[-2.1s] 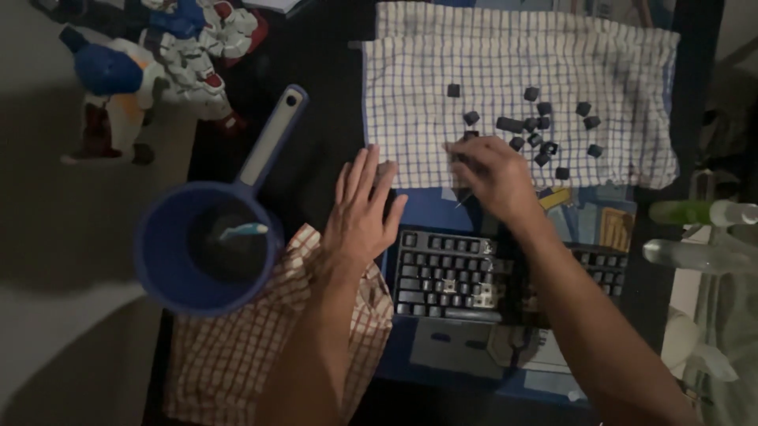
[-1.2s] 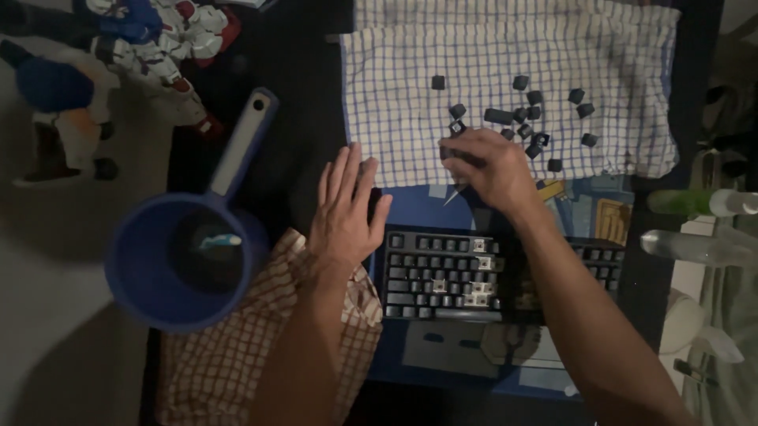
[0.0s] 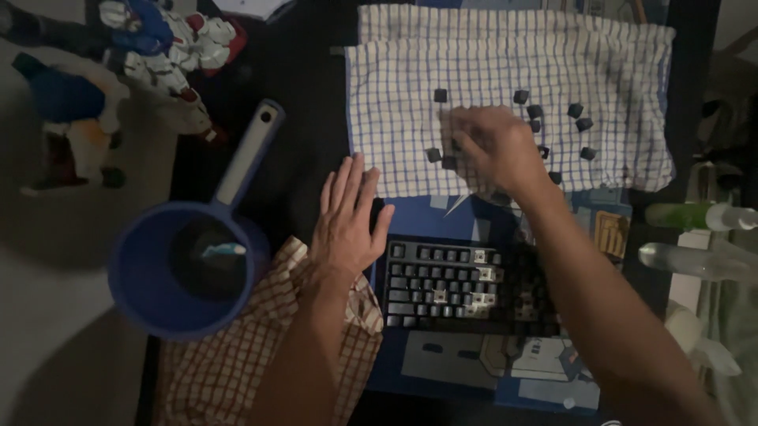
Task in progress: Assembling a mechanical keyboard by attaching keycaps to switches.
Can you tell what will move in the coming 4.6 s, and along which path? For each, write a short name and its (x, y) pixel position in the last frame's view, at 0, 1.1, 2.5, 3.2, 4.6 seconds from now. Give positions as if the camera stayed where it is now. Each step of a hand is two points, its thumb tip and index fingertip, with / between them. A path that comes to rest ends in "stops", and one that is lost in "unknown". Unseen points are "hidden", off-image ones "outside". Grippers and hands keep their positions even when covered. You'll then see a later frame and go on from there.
small black keycap: (441, 95) (498, 190) (535, 306) hidden hidden
left hand: (389, 204)/(373, 168) (391, 207)/(374, 171) (426, 327)/(417, 296) (438, 331)/(431, 289) (465, 288)/(456, 251)
right hand: (458, 138)/(457, 113) (501, 204)/(503, 177) (541, 317)/(545, 303) (480, 300)/(481, 295) (609, 293)/(611, 275)

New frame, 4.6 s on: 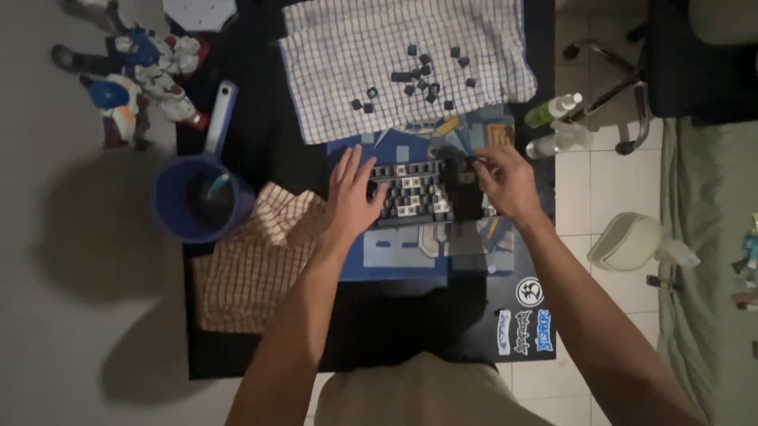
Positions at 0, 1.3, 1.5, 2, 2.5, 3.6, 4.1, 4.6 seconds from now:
wide black keycap: (400, 77) (387, 62) (390, 61) (440, 121) (464, 222) (479, 211) (468, 184) (461, 186)
left hand: (382, 185)/(372, 158) (351, 100)/(327, 56) (350, 96)/(323, 52) (375, 127)/(367, 107) (451, 234)/(454, 214) (470, 225)/(467, 198) (453, 218)/(454, 188) (455, 215)/(453, 185)
right hand: (477, 164)/(477, 151) (393, 64)/(393, 50) (395, 64)/(392, 49) (452, 124)/(448, 111) (481, 232)/(473, 216) (490, 220)/(489, 206) (473, 190)/(470, 182) (470, 195)/(464, 184)

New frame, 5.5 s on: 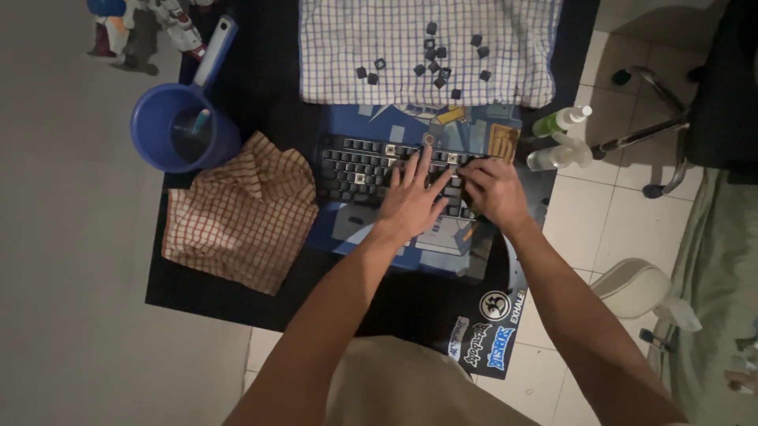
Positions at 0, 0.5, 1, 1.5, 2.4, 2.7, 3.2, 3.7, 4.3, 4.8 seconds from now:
left hand: (444, 200)/(450, 168) (442, 200)/(450, 169) (443, 200)/(446, 174) (436, 196)/(440, 169) (429, 195)/(430, 170) (430, 196)/(430, 170) (429, 197)/(429, 171) (439, 196)/(441, 171) (458, 172)/(463, 157) (456, 172)/(459, 164)
right hand: (467, 183)/(461, 172) (465, 184)/(464, 171) (462, 183)/(459, 170) (464, 183)/(457, 168) (465, 184)/(459, 171) (466, 183)/(461, 173) (473, 184)/(461, 173) (474, 177)/(473, 161) (477, 178)/(477, 163) (477, 179)/(475, 173)

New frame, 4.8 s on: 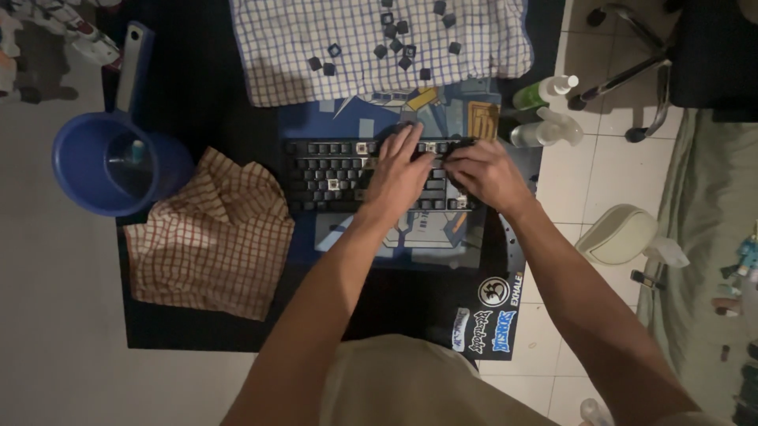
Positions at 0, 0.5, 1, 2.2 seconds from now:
wide black keycap: (438, 162) (441, 163) (439, 164) (417, 213)
left hand: (429, 167)/(432, 158) (429, 170)/(427, 158) (427, 168)/(428, 160) (408, 219)/(409, 205)
right hand: (452, 174)/(449, 167) (453, 176)/(451, 169) (450, 175)/(449, 169) (425, 223)/(423, 208)

